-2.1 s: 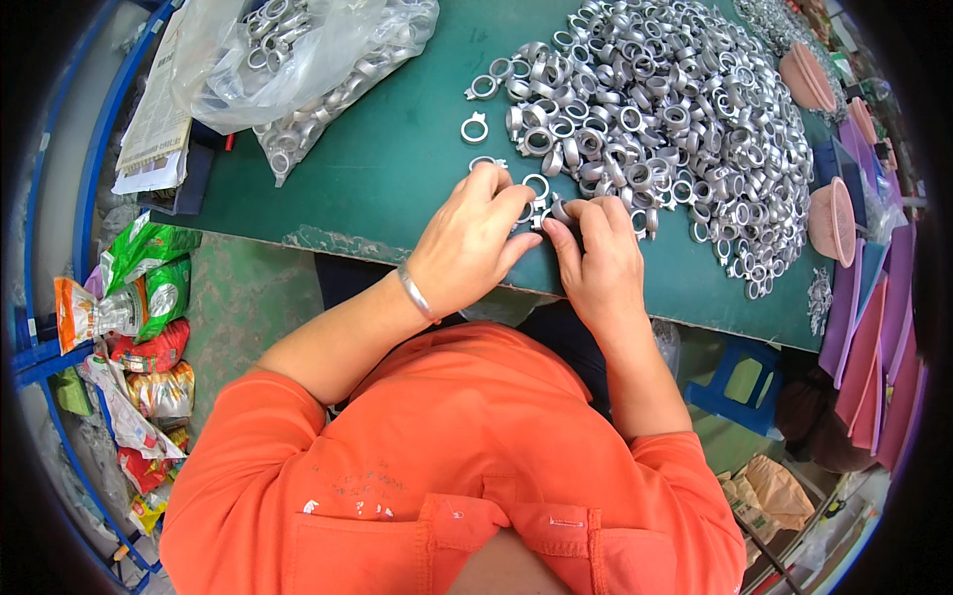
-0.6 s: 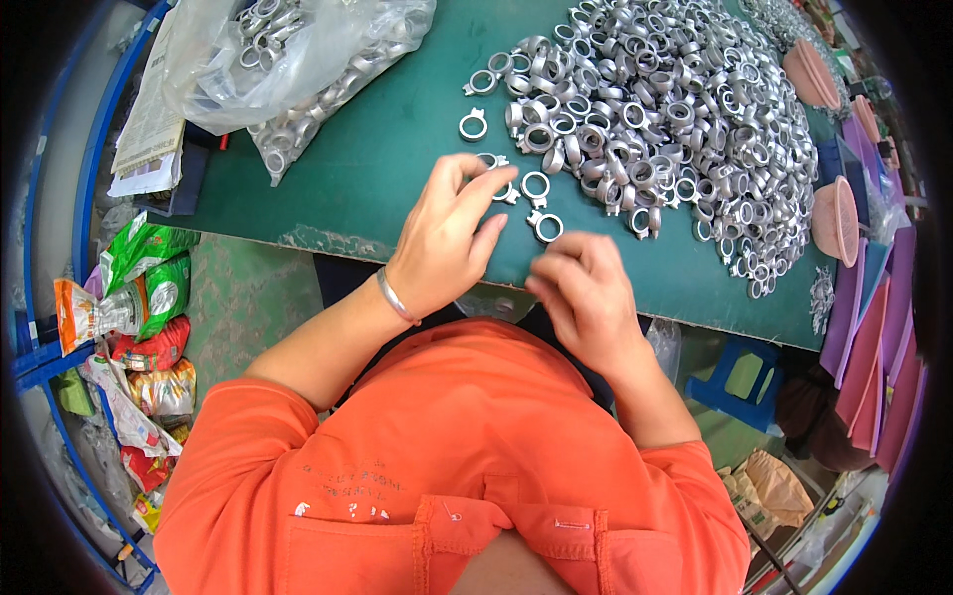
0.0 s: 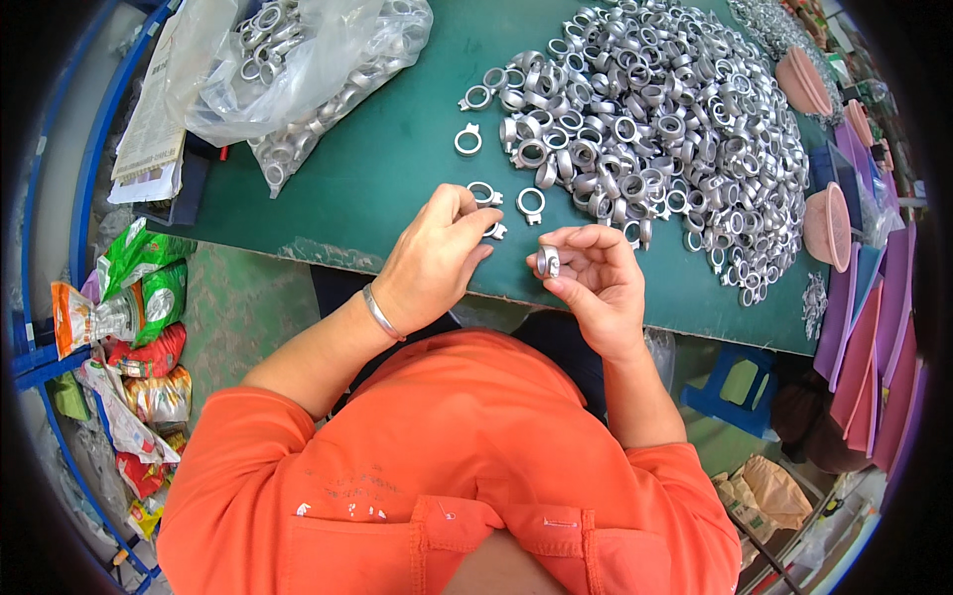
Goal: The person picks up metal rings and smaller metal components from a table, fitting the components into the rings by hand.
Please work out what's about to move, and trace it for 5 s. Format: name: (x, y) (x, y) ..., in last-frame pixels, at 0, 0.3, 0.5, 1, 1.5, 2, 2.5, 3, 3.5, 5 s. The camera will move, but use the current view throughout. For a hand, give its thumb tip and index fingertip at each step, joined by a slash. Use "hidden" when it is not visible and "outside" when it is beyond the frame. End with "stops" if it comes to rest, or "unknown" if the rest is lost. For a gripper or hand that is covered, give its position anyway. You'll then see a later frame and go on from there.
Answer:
silver metal ring: (530, 202) (530, 202) (530, 202) (528, 234) (534, 279) (538, 287) hidden hidden hidden hidden
silver metal ring: (491, 229) (479, 246) (478, 246) (486, 255) (490, 292) hidden hidden hidden hidden hidden
silver metal ring: (479, 193) (479, 193) (479, 193) (479, 193) (479, 193) (479, 193) (476, 231) (452, 280) hidden hidden
silver metal ring: hidden hidden hidden hidden hidden hidden hidden (471, 188) (509, 263) (528, 299)
left hand: (480, 250)/(495, 222) (476, 260)/(489, 227) (473, 265)/(484, 230) (480, 264)/(488, 234) (473, 292)/(495, 277) (480, 232)/(485, 202) (454, 213)/(474, 210) (464, 286)/(462, 273) (495, 319)/(495, 304) (511, 324)/(519, 283)
right hand: (549, 282)/(568, 235) (534, 324)/(523, 313) (530, 336)/(509, 326) (547, 252)/(533, 221) (545, 296)/(543, 247) (553, 308)/(552, 252) (542, 263)/(531, 240) (476, 194)/(480, 167) (569, 267)/(573, 244) (527, 318)/(551, 301)

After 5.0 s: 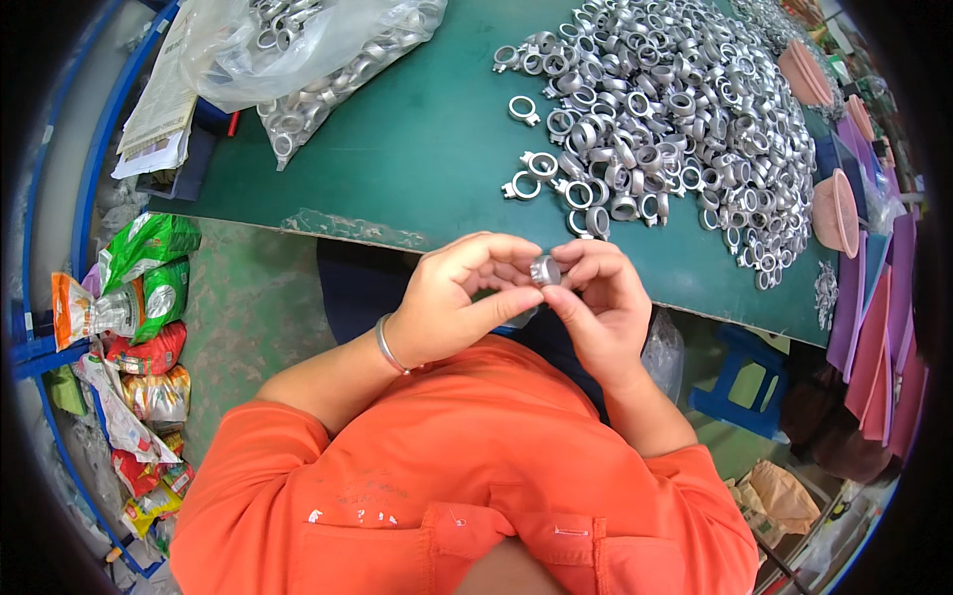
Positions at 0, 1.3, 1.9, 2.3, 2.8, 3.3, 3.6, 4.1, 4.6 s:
silver metal ring: (597, 222) (612, 276) hidden hidden hidden hidden hidden hidden hidden
silver metal ring: (579, 223) (569, 232) (499, 252) (498, 264) (490, 293) (508, 257) (506, 248) hidden hidden
silver metal ring: (579, 195) (579, 195) (569, 201) (568, 248) (575, 256) hidden hidden hidden hidden
silver metal ring: hidden hidden hidden hidden hidden hidden (563, 194) (558, 217) (558, 217)
silver metal ring: hidden hidden hidden hidden hidden hidden hidden (563, 260) (548, 298)
left hand: (527, 297)/(535, 254) (551, 250)/(563, 232) (479, 255)/(505, 227) (478, 268)/(502, 241) (494, 304)/(493, 285) (485, 246)/(499, 234) (473, 233)/(493, 228) (494, 284)/(492, 276) (500, 293)/(495, 289)
right hand: (544, 292)/(569, 273) (640, 261)/(606, 259) (563, 229)/(571, 213) (559, 269)/(586, 250) (560, 282)/(616, 240) (565, 201)/(574, 190) (554, 209)/(565, 203) (585, 256)/(559, 237) (558, 285)/(537, 298)

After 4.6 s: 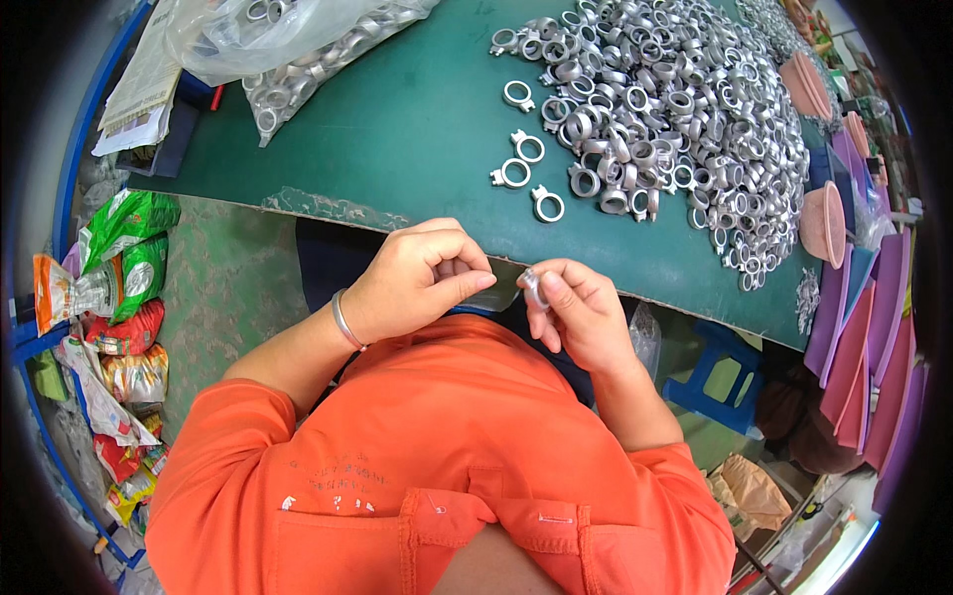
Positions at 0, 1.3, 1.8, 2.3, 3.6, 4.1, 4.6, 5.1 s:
silver metal ring: (517, 92) (517, 92) (517, 92) (522, 125) hidden hidden hidden hidden
silver metal ring: (514, 173) (518, 247) hidden hidden hidden hidden hidden hidden
silver metal ring: (529, 147) (529, 147) (531, 149) (544, 211) hidden hidden hidden hidden
silver metal ring: (548, 207) (556, 256) hidden hidden hidden hidden hidden hidden
silver metal ring: hidden hidden hidden hidden (577, 172) (534, 205) (510, 205) (521, 230)
silver metal ring: hidden hidden hidden hidden (609, 206) (598, 230) (586, 244) (569, 241)
left hand: (484, 280)/(480, 276) (498, 248)/(517, 224) (483, 247)/(495, 246) (506, 137)/(527, 118) (571, 200)/(580, 165) (523, 233)/(539, 217) (511, 212)/(509, 181) (506, 235)/(521, 208)
right hand: (544, 276)/(521, 286) (541, 281)/(548, 242) (520, 198)/(525, 168) (538, 232)/(573, 197) (596, 211)/(614, 193) (581, 241)/(602, 222) (576, 262)/(595, 238) (576, 255)/(585, 215)

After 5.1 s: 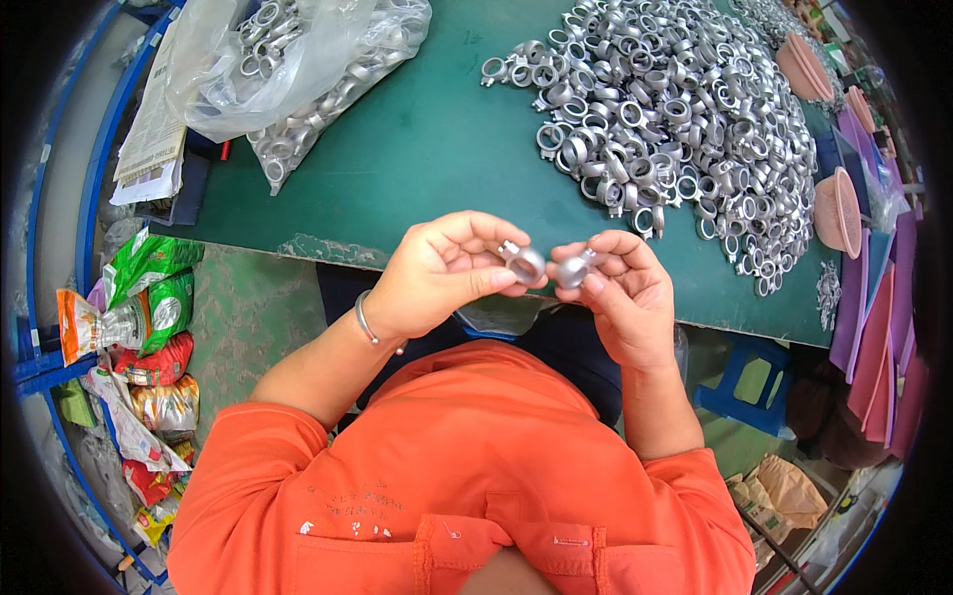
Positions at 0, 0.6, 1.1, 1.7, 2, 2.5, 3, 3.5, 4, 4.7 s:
bunch of silver metal rings: (603, 176) (603, 176) (526, 173) stops
silver metal ring: hidden hidden hidden (503, 221) (502, 219) (526, 261) (497, 309) hidden hidden hidden
silver metal ring: hidden hidden hidden (614, 211) (600, 226) (573, 270) (559, 320) hidden hidden hidden
silver metal ring: hidden hidden hidden (558, 243) (558, 243) (558, 243) (558, 243) (560, 242) (555, 275) (525, 284)
silver metal ring: hidden hidden hidden hidden hidden hidden (481, 220) (486, 218) (485, 249) (474, 260)
left hand: (510, 269)/(523, 241) (536, 222)/(557, 163) (502, 231)/(492, 190) (506, 224)/(496, 208) (500, 217)/(489, 212) (513, 286)/(500, 231) (482, 301)/(497, 272) (493, 229)/(484, 203) (489, 261)/(485, 228) (473, 254)/(475, 233)
right hand: (581, 283)/(588, 242) (620, 198)/(654, 156) (504, 231)/(516, 166) (601, 223)/(614, 221) (599, 248)/(610, 243) (576, 298)/(605, 258) (563, 312)/(534, 296) (549, 266)/(564, 254) (550, 297)/(573, 272) (527, 307)/(549, 258)

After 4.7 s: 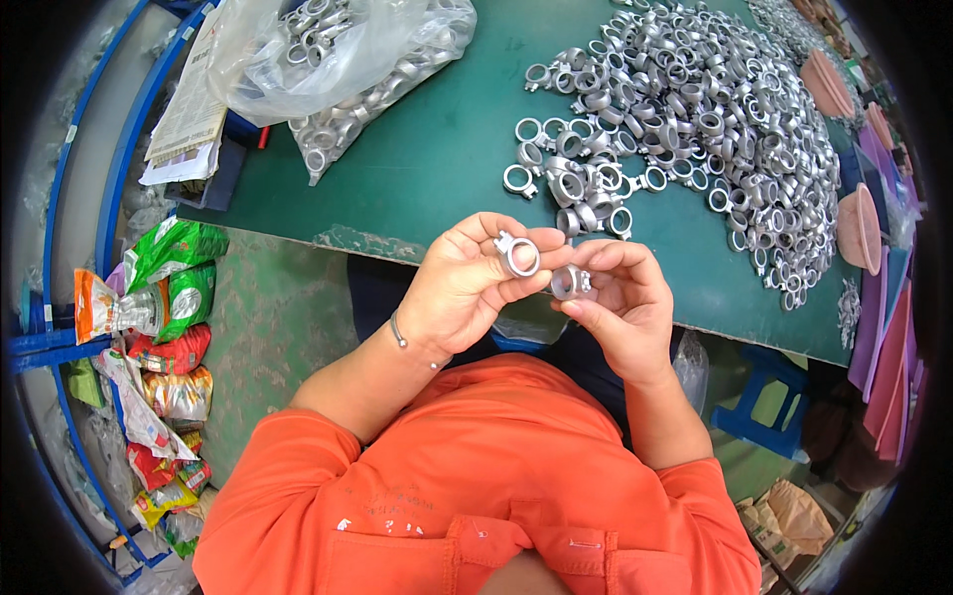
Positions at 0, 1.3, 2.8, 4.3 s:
silver metal ring: hidden (534, 249) (533, 241) (552, 263)
silver metal ring: hidden hidden (583, 253) (605, 272)
left hand: (517, 251)/(520, 230) (538, 267)/(539, 230) (537, 257)/(534, 224) (548, 278)/(547, 225)
right hand: (567, 308)/(591, 259) (582, 252)/(576, 229) unknown

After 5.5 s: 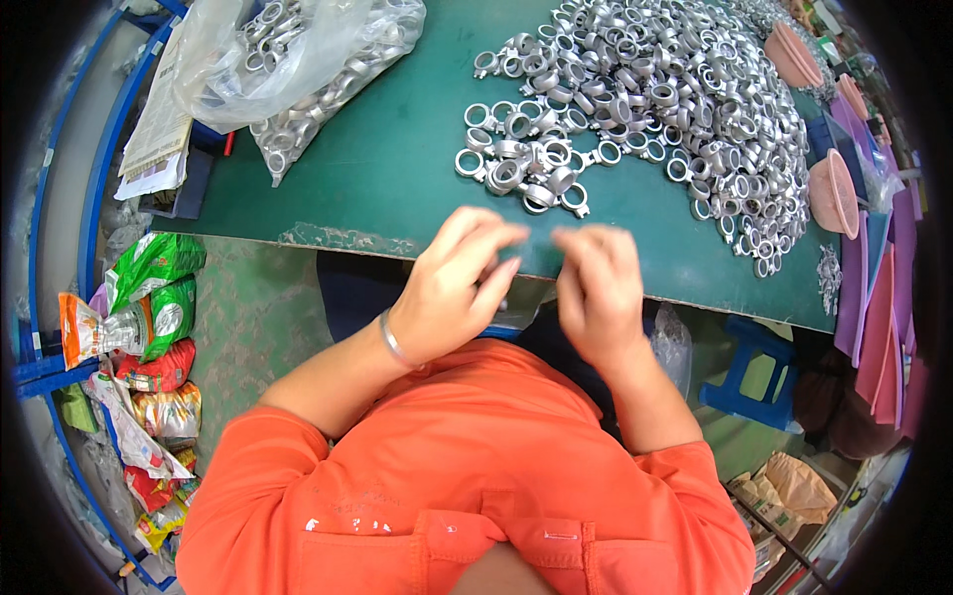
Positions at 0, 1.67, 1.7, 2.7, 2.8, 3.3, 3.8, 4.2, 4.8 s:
silver metal ring: hidden (512, 273) (513, 294) hidden hidden hidden hidden hidden hidden
silver metal ring: hidden hidden hidden (525, 214) (523, 215) (526, 237) (512, 270) hidden hidden
silver metal ring: hidden hidden hidden (580, 200) (586, 209) (562, 244) (561, 275) hidden hidden
silver metal ring: hidden hidden hidden hidden hidden (518, 219) (518, 219) (518, 219) (512, 252)
silver metal ring: hidden hidden hidden hidden hidden hidden (549, 206) (549, 206) (559, 242)
left hand: (514, 262)/(523, 234) (488, 265)/(510, 277) (492, 285)/(504, 299) (522, 212)/(519, 207) (519, 220)/(515, 212) (524, 261)/(508, 220) (492, 250)/(517, 253) (503, 270)/(500, 243) (500, 256)/(499, 253)
right hand: (566, 259)/(560, 232) (569, 281)/(548, 258) (562, 295)/(540, 274) (571, 210)/(587, 211) (577, 213)/(593, 216) (561, 268)/(574, 246) (574, 279)/(549, 245) (553, 278)/(557, 263) (557, 265)/(562, 255)

